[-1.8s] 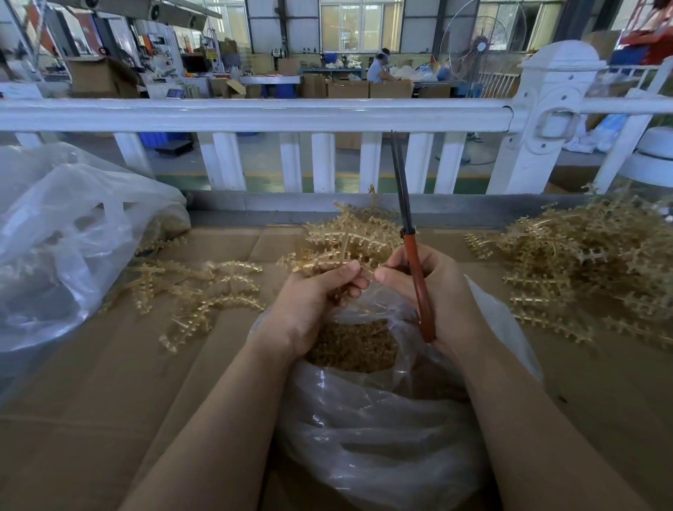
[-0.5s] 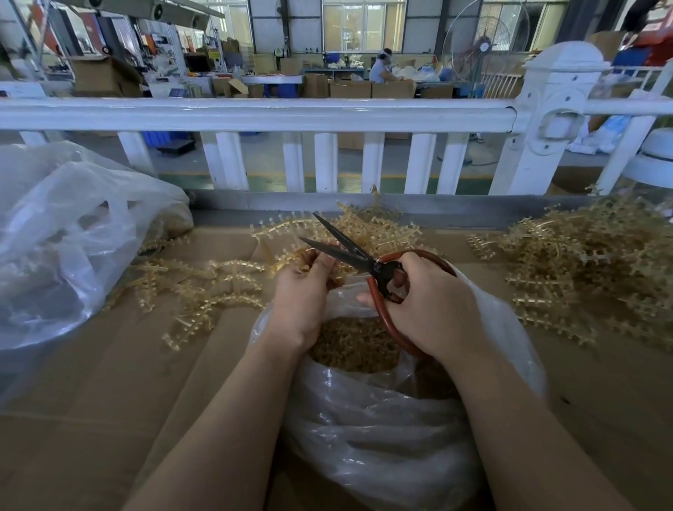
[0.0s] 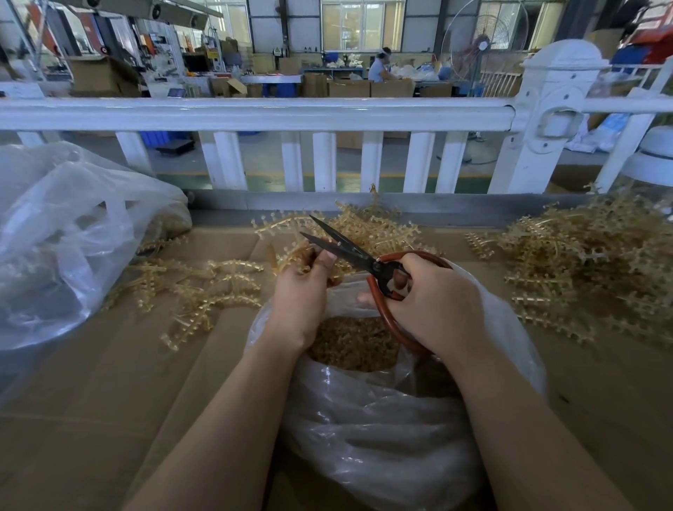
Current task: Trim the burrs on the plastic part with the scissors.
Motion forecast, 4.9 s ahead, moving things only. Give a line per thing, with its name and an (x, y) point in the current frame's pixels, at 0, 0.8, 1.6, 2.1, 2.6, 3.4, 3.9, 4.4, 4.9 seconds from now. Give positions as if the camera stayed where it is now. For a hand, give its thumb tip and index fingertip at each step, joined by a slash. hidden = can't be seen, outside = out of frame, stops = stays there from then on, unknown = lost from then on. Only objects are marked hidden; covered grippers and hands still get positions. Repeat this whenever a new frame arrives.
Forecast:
golden branched plastic part: (300, 242) (295, 242) (297, 240) (299, 239) (294, 239) (314, 247) (313, 248) (314, 241) (318, 234)
left hand: (329, 249)/(344, 250) (326, 248)/(335, 249) (331, 252)/(337, 255) (324, 249)/(331, 245) (308, 249)/(313, 254) (336, 258)/(346, 260) (338, 255)/(339, 268) (327, 250)/(332, 253) (329, 249)/(335, 257)

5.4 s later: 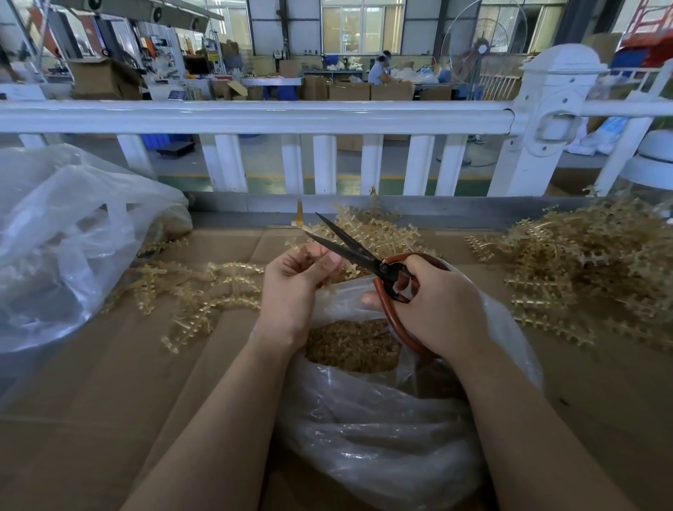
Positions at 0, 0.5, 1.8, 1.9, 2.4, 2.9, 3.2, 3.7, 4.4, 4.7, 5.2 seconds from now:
golden branched plastic part: (328, 242) (328, 247) (337, 269) (338, 269) (336, 267) (335, 264) (335, 267) (335, 267) (337, 263) (336, 254) (334, 258)

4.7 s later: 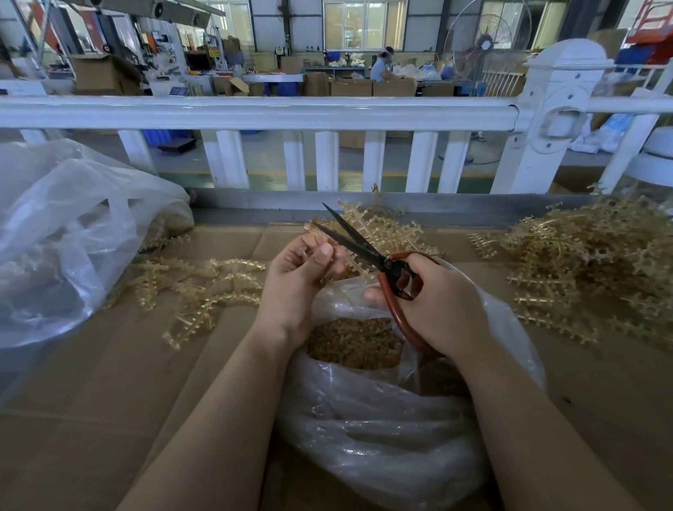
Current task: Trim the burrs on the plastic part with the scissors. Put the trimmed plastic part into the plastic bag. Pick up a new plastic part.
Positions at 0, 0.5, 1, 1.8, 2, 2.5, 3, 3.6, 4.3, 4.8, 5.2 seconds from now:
red-handled scissors: (386, 263) (382, 268) (381, 266) (384, 256) (405, 241) (408, 238) (400, 240) (380, 267) stops
golden branched plastic part: (339, 250) (336, 253) (337, 254) (346, 252) (350, 250) (352, 249) (342, 239) (325, 243) (323, 242) stops
left hand: (333, 250)/(332, 253) (342, 253)/(350, 247) (340, 253)/(346, 252) (335, 250)/(337, 248) (334, 247)/(334, 250) (337, 245)/(336, 249) (344, 254)/(330, 247) (334, 257)/(329, 243) (334, 257)/(323, 248) (333, 253)/(327, 249) (331, 252)/(317, 246)
right hand: (364, 288)/(388, 276) (361, 291)/(388, 275) (360, 289)/(384, 278) (364, 283)/(393, 289) (383, 261)/(396, 273) (387, 264)/(388, 277) (372, 265)/(389, 268) (357, 290)/(385, 274) (359, 294)/(390, 280) (359, 284)/(402, 282) (360, 286)/(395, 281)

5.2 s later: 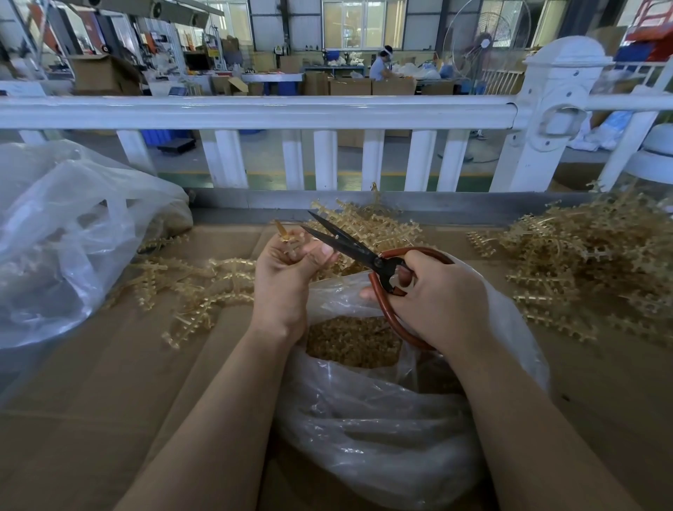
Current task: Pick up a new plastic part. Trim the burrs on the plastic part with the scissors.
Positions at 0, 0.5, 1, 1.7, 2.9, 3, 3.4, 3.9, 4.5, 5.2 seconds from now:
red-handled scissors: (379, 262) (380, 262) (390, 246) (397, 237) (376, 264) stops
golden branched plastic part: (319, 239) (320, 238) (329, 237) (338, 257) (302, 245) stops
left hand: (329, 251)/(315, 246) (331, 252)/(315, 241) (335, 255)/(315, 244) (374, 274)/(366, 269) (326, 246)/(327, 249) (327, 247)/(330, 250) (335, 245)/(337, 249) (331, 246)/(334, 248) (341, 257)/(346, 257) (339, 256)/(345, 255)
right hand: (359, 285)/(394, 280) (360, 283)/(399, 284) (371, 268)/(393, 279) (372, 265)/(372, 282) (351, 293)/(378, 276) (350, 292)/(376, 275) (352, 289)/(382, 275) (355, 288)/(387, 282) (358, 288)/(388, 280) (353, 292)/(384, 282)

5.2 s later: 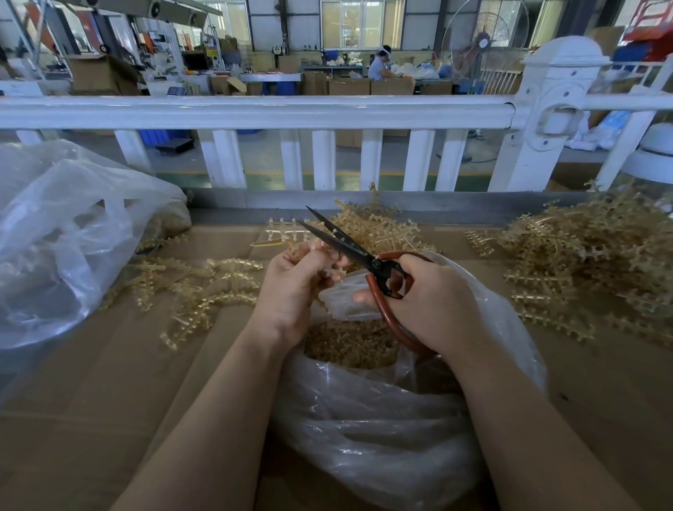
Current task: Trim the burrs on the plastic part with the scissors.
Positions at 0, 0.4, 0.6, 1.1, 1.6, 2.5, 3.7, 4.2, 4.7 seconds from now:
red-handled scissors: (376, 264) (378, 263) (378, 263) (380, 261) (378, 263) (392, 246) (387, 246) (376, 263) (377, 261)
golden branched plastic part: (303, 245) (304, 245) (305, 245) (314, 246) (314, 247) (335, 257) (333, 256) (320, 242) (322, 239)
left hand: (338, 256)/(343, 255) (338, 258)/(344, 257) (338, 258)/(346, 257) (343, 266)/(348, 263) (344, 266)/(347, 264) (371, 277)/(368, 280) (354, 261)/(353, 260) (333, 251)/(335, 253) (336, 249)/(333, 254)
right hand: (351, 292)/(382, 282) (357, 287)/(385, 277) (357, 288)/(387, 280) (360, 284)/(386, 275) (359, 284)/(382, 277) (376, 269)/(385, 280) (364, 267)/(377, 274) (354, 290)/(379, 272) (354, 284)/(386, 277)

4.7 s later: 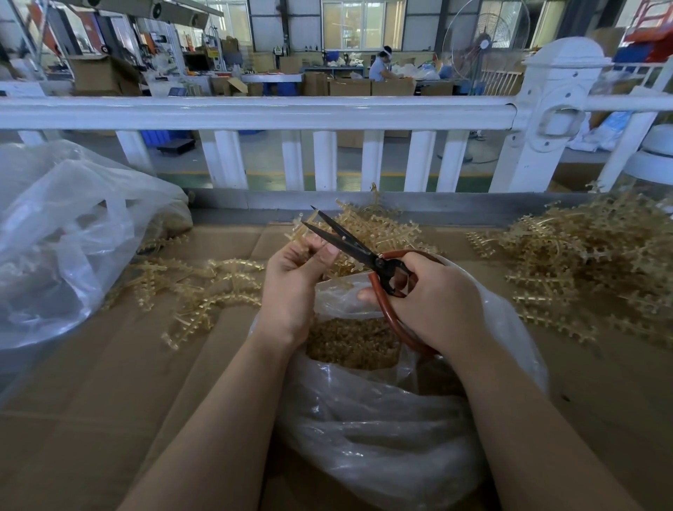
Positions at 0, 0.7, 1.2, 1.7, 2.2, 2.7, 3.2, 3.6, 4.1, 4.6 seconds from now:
golden branched plastic part: (323, 240) (322, 245) (326, 255) (327, 253) (326, 252) (325, 254) (322, 253) (330, 258) stops
left hand: (337, 250)/(334, 256) (337, 250)/(339, 251) (341, 259)/(340, 262) (338, 250)/(341, 252) (339, 251)/(345, 250) (341, 251)/(344, 248) (328, 244)/(334, 241) (342, 253)/(344, 256) (348, 254)/(351, 252) (346, 254)/(347, 251)

